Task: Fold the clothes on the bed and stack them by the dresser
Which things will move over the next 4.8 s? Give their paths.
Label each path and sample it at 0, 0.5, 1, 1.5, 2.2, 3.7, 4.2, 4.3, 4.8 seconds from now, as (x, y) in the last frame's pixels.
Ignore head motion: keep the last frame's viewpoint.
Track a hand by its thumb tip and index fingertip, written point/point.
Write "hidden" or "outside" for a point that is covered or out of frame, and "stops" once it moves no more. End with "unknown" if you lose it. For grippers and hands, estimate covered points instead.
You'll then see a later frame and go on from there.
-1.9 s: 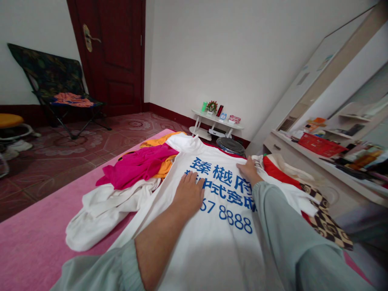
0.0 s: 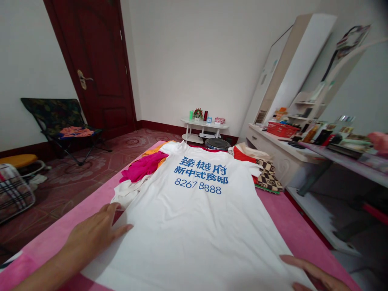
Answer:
white T-shirt with blue print: (194, 209) (194, 208) (194, 206) (198, 202) stops
left hand: (129, 221)/(122, 215) (119, 222)/(113, 224) (141, 214)/(145, 207) (198, 182)/(196, 173) unknown

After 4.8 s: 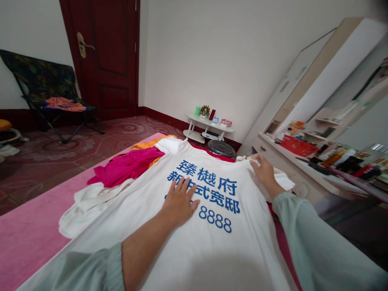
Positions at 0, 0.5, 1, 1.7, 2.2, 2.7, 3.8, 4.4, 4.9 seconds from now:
white T-shirt with blue print: (197, 229) (199, 231) (199, 230) (189, 226) (189, 226) (189, 227) (193, 233) (186, 233) (197, 234)
left hand: (200, 200)/(198, 186) (199, 200)/(197, 186) (199, 201)/(197, 186) (197, 200)/(196, 186) (170, 149)/(162, 147) (167, 145)/(160, 145) (166, 206)/(171, 185) (85, 254)/(72, 256) unknown
right hand: (252, 163)/(256, 156) (275, 183)/(291, 187) (280, 189)/(275, 180) (203, 191)/(206, 181) (204, 191)/(205, 184) (204, 192)/(205, 184) (208, 191)/(211, 180) (200, 170)/(203, 167) (215, 166)/(216, 162)

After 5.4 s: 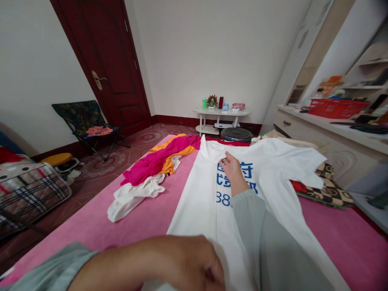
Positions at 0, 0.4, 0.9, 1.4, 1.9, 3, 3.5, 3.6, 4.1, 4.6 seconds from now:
right hand: (225, 152)/(226, 153) (221, 150)/(221, 149) (221, 148)/(224, 143) (218, 150)/(218, 143) (228, 156)/(228, 146) (228, 150)/(229, 142) (230, 151)/(231, 146) (231, 150)/(231, 148) (236, 149)/(236, 149) (206, 153)/(209, 149)

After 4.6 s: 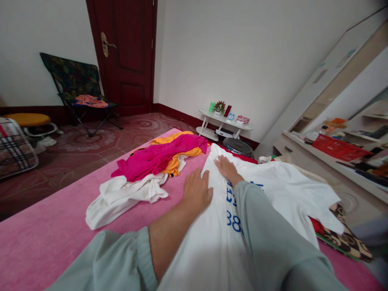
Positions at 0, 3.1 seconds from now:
white T-shirt with blue print: (221, 224) (239, 236)
right hand: (215, 160)/(217, 156) (334, 198)/(340, 200)

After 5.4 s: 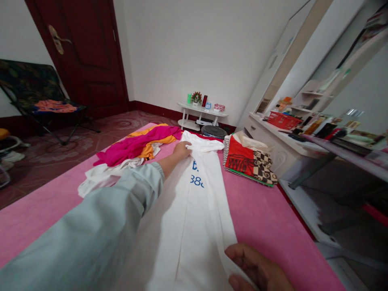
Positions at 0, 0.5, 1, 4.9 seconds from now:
white T-shirt with blue print: (195, 198) (187, 197) (191, 194) (192, 186)
left hand: (190, 153)/(189, 146) (187, 141)/(189, 136) (185, 147)/(185, 144) (183, 142)/(180, 137)

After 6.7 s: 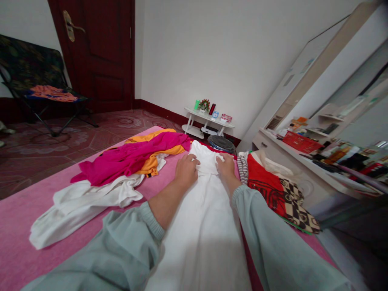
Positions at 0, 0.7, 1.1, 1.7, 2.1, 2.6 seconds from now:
white T-shirt with blue print: (203, 217) (199, 216) (202, 217) (190, 248) (196, 255) (205, 235)
left hand: (195, 169)/(201, 165) (204, 171)/(201, 172) (188, 166)/(190, 166) (180, 182)/(186, 179) (191, 202)/(197, 196) (203, 190)/(198, 190)
right hand: (217, 155)/(218, 152) (204, 160)/(208, 156) (206, 180)/(209, 167) (218, 199)/(224, 186) (232, 248)/(224, 235) outside

